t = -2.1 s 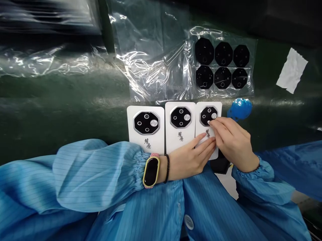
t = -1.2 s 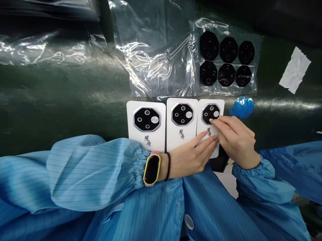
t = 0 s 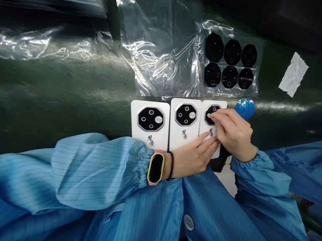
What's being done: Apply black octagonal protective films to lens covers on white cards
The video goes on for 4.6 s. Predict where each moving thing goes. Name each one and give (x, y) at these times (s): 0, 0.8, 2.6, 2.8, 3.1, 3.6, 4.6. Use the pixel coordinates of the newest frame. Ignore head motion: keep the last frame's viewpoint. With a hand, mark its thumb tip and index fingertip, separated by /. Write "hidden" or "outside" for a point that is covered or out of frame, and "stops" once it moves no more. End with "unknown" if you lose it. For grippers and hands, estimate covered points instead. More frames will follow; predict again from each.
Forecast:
crumpled white wiping cloth: (210, 116) (209, 116) (186, 123) (186, 123) (185, 122) (184, 122) hidden
right hand: (216, 116)/(205, 117) (217, 117)/(205, 118) (192, 124)/(184, 126) (192, 125)/(183, 127) (192, 125)/(183, 126) (192, 124)/(181, 127) (185, 119)/(173, 122)

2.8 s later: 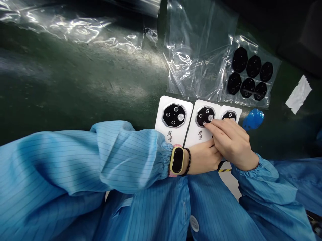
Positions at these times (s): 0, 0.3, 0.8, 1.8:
right hand: (212, 126)/(202, 127) (212, 126)/(202, 127) (212, 125)/(200, 127) (208, 119)/(195, 121)

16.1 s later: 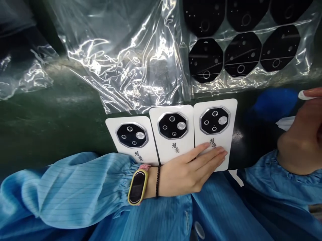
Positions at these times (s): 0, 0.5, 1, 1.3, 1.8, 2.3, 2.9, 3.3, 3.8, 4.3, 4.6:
black octagonal film: (280, 48) (280, 48) (280, 48) (280, 48) (276, 51) (273, 51) (293, 42) outside hidden hidden hidden

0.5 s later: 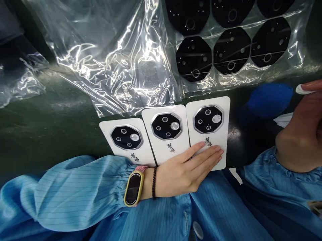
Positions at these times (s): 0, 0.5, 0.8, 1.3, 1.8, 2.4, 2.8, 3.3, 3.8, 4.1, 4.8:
black octagonal film: (271, 42) (271, 42) (271, 42) (267, 45) (265, 46) (283, 35) outside hidden hidden hidden (209, 125)

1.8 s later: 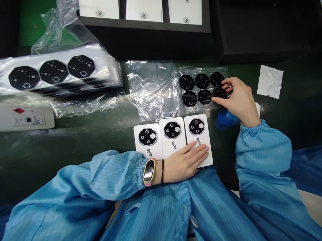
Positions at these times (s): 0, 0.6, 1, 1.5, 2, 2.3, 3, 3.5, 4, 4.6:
black octagonal film: (219, 95) (222, 93) (231, 91) (213, 117) (209, 111) (210, 112) (198, 126) stops
left hand: (201, 166)/(208, 153) (201, 167)/(208, 153) (205, 171)/(210, 154) (204, 119)/(200, 124) (199, 115)/(196, 119) (201, 117)/(197, 122) (203, 153)/(203, 143) (201, 149)/(200, 139) stops
right hand: (210, 99)/(217, 85) (215, 96)/(221, 83) (222, 96)/(230, 81) (206, 126)/(208, 104) (211, 122)/(216, 100) (217, 108)/(221, 106) (200, 120)/(203, 117) (200, 121)/(202, 118) (202, 121)/(205, 119) (201, 120)/(205, 118)

